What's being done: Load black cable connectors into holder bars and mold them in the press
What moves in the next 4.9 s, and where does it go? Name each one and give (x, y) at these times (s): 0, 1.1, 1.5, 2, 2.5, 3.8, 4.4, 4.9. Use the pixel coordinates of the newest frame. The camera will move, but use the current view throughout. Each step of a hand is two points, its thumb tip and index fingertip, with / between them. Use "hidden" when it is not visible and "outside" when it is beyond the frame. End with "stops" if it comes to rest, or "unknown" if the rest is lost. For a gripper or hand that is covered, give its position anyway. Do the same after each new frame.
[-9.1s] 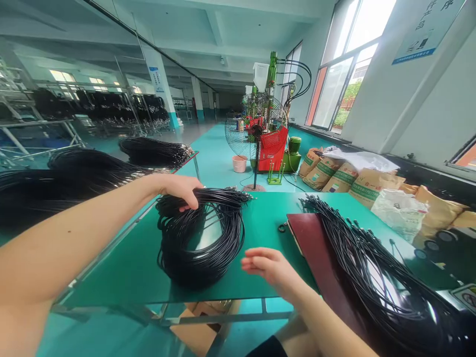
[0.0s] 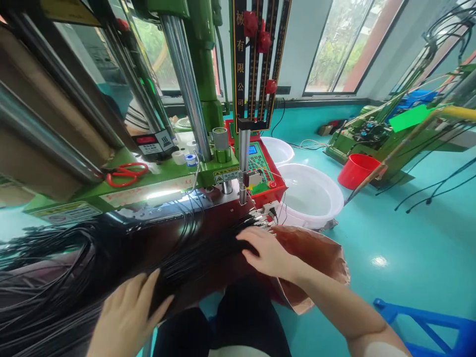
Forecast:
large bundle of black cables with metal plugs: (167, 276) (161, 279) (156, 286) (173, 276) (122, 295) stops
small bunch of black cables with metal plugs: hidden hidden hidden (206, 221) (200, 261) (152, 254) (156, 254) (206, 250)
metal connector holder bar: hidden hidden hidden hidden hidden (192, 211) (192, 215) (235, 222)
left hand: (174, 290)/(167, 267) (182, 277)/(185, 272) (208, 239)/(207, 238) (198, 234)/(198, 240) (201, 289)/(209, 277) (162, 240)/(172, 245) (166, 242)/(166, 254) (220, 240)/(219, 249)
right hand: (246, 252)/(236, 242) (249, 240)/(244, 239) (218, 279)/(214, 256) (222, 270)/(212, 255) (182, 266)/(177, 272) (211, 206)/(206, 201) (219, 219)/(214, 213) (245, 239)/(241, 232)

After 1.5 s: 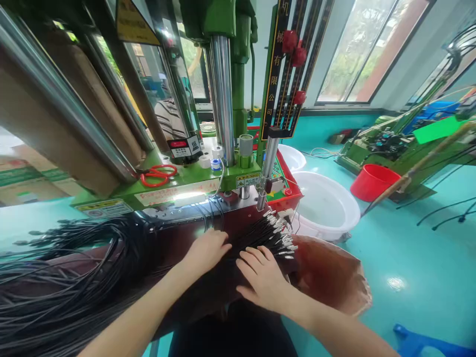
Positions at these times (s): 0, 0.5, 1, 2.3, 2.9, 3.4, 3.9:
large bundle of black cables with metal plugs: (182, 290) (202, 280) (166, 296) stops
small bunch of black cables with metal plugs: hidden (230, 226) (226, 267) (179, 256) (183, 256) (230, 256) (246, 256)
metal connector holder bar: hidden hidden hidden (210, 214) (211, 219) (258, 229) (254, 226)
left hand: (228, 244)/(225, 244) (224, 239)/(222, 245) (230, 297)/(234, 285) (190, 242)/(197, 249) (193, 245)/(192, 257) (245, 247)/(242, 256) (258, 251)/(252, 256)
right hand: (238, 288)/(234, 263) (244, 278)/(234, 262) (211, 271)/(204, 277) (228, 211)/(223, 205) (237, 225)/(232, 218) (269, 247)/(262, 240) (264, 245)/(252, 236)

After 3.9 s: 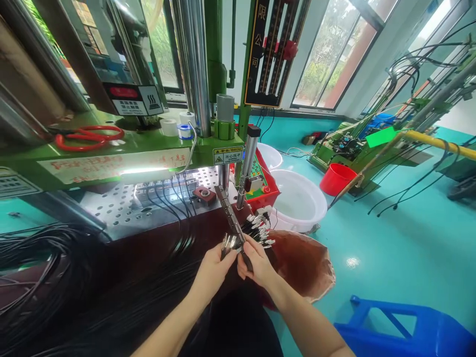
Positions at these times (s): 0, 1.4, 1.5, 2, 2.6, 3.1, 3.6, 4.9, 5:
small bunch of black cables with metal plugs: (225, 255) (188, 251) (188, 249) (205, 255) (186, 251) (201, 258) (203, 265) (207, 264) (210, 266)
metal connector holder bar: (234, 223) (229, 225) (229, 225) (222, 230) (224, 226) (219, 234) (218, 235) (214, 237) (214, 238)
left hand: (238, 248)/(232, 254) (207, 235)/(211, 240) (204, 234)/(207, 239) (225, 244)/(216, 253) (198, 236)/(201, 244) (214, 239)/(209, 257) (190, 235)/(195, 244) (214, 241)/(204, 239) (218, 242)/(211, 243)
right hand: (244, 242)/(232, 233) (245, 248)/(236, 232) (245, 248)/(235, 232) (239, 254)/(230, 236) (243, 250)/(234, 234) (239, 256)/(228, 240) (238, 256)/(229, 241) (234, 258)/(226, 241) (234, 259)/(225, 242)

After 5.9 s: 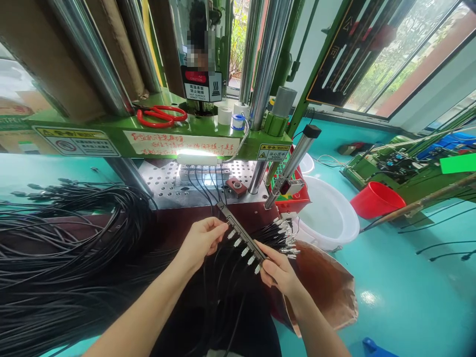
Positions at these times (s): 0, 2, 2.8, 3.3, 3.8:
small bunch of black cables with metal plugs: (229, 258) (237, 244) stops
metal connector holder bar: (245, 237) (254, 233) stops
set of black cables with molded ends: (206, 190) (209, 191) (213, 196) (204, 192) (211, 200)
left hand: (230, 224)/(222, 233) (221, 196)/(219, 196) (218, 193)/(219, 190) (215, 184)/(216, 178) (216, 187)/(225, 188)
right hand: (263, 262)/(252, 241) (222, 188)/(223, 199) (232, 188)/(233, 190) unknown

